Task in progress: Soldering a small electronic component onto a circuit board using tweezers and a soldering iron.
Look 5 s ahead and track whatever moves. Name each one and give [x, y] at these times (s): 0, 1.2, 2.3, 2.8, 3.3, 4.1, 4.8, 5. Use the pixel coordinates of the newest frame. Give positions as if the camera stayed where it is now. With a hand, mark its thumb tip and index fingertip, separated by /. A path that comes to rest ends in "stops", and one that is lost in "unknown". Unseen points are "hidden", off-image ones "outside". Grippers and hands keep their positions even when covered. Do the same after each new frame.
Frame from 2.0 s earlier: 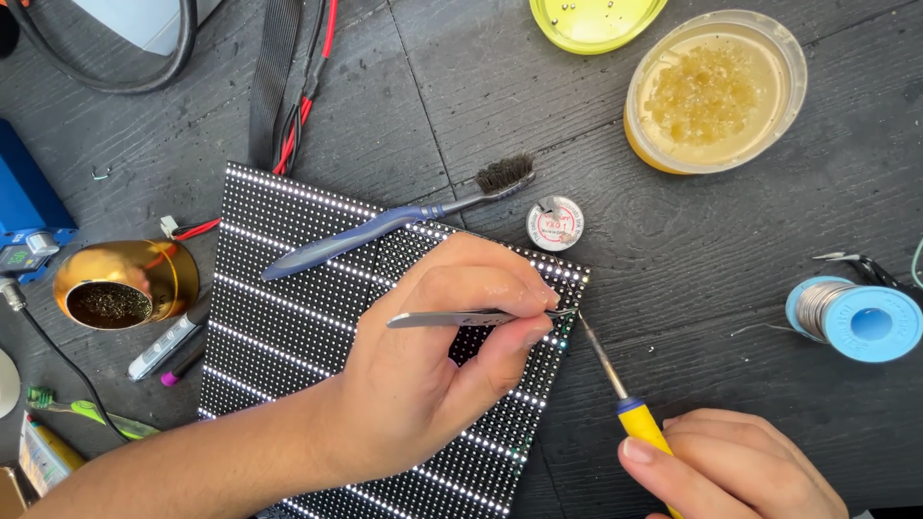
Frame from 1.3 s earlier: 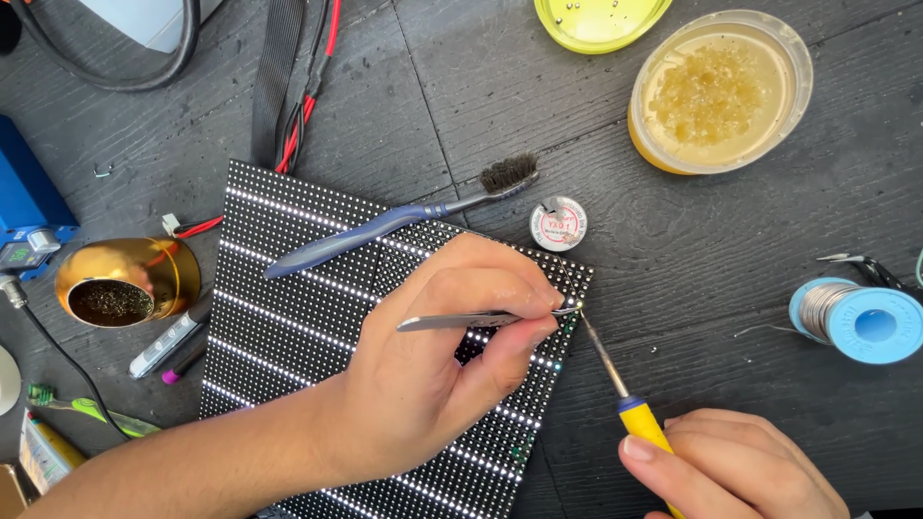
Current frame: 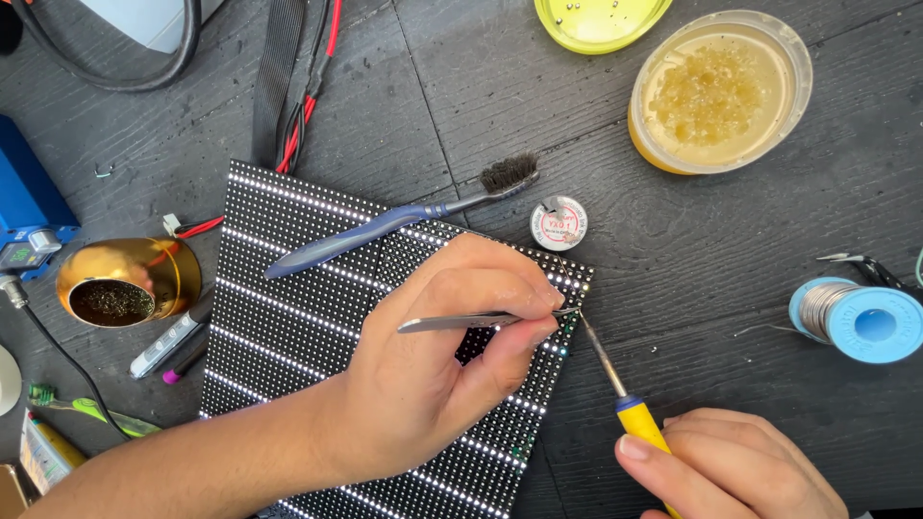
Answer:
right hand: [651, 508]/[635, 446] [656, 478]/[650, 450] [660, 479]/[653, 450] [665, 508]/[644, 446] [655, 501]/[642, 447] [660, 503]/[644, 447] [661, 509]/[647, 446] [667, 504]/[651, 448]

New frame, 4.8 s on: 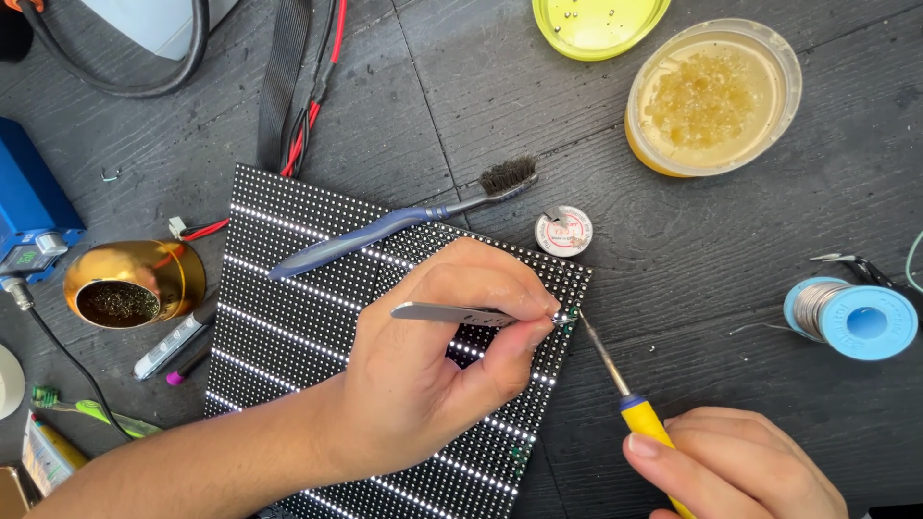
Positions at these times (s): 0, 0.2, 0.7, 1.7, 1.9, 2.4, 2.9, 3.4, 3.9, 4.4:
yellow-handled soldering iron: [636, 411] [641, 415] [649, 423] [638, 419] [639, 431] [644, 419] stops
right hand: [660, 505]/[645, 443] [665, 500]/[649, 445] [660, 487]/[656, 458] [657, 476]/[645, 449] [645, 489]/[661, 483] [659, 478]/[648, 452] stops

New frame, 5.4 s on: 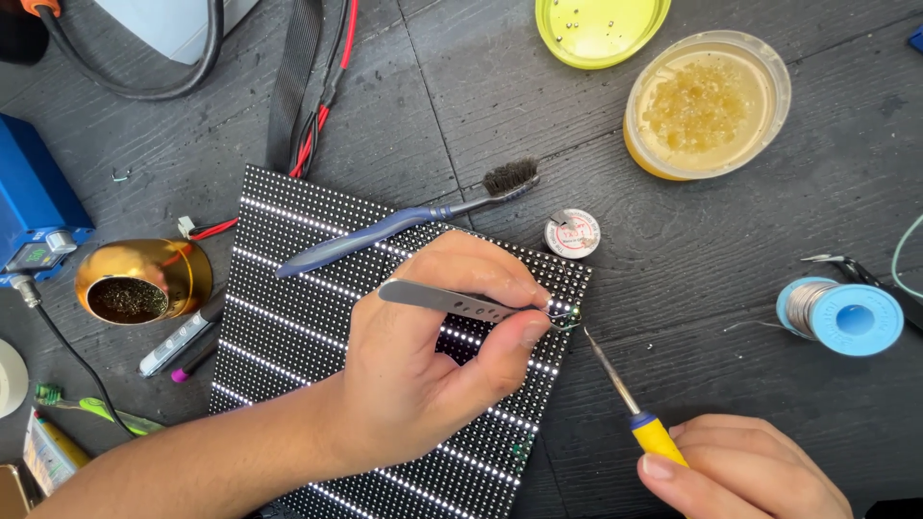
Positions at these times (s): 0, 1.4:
right hand: [658, 487]/[651, 458] [664, 508]/[648, 448]

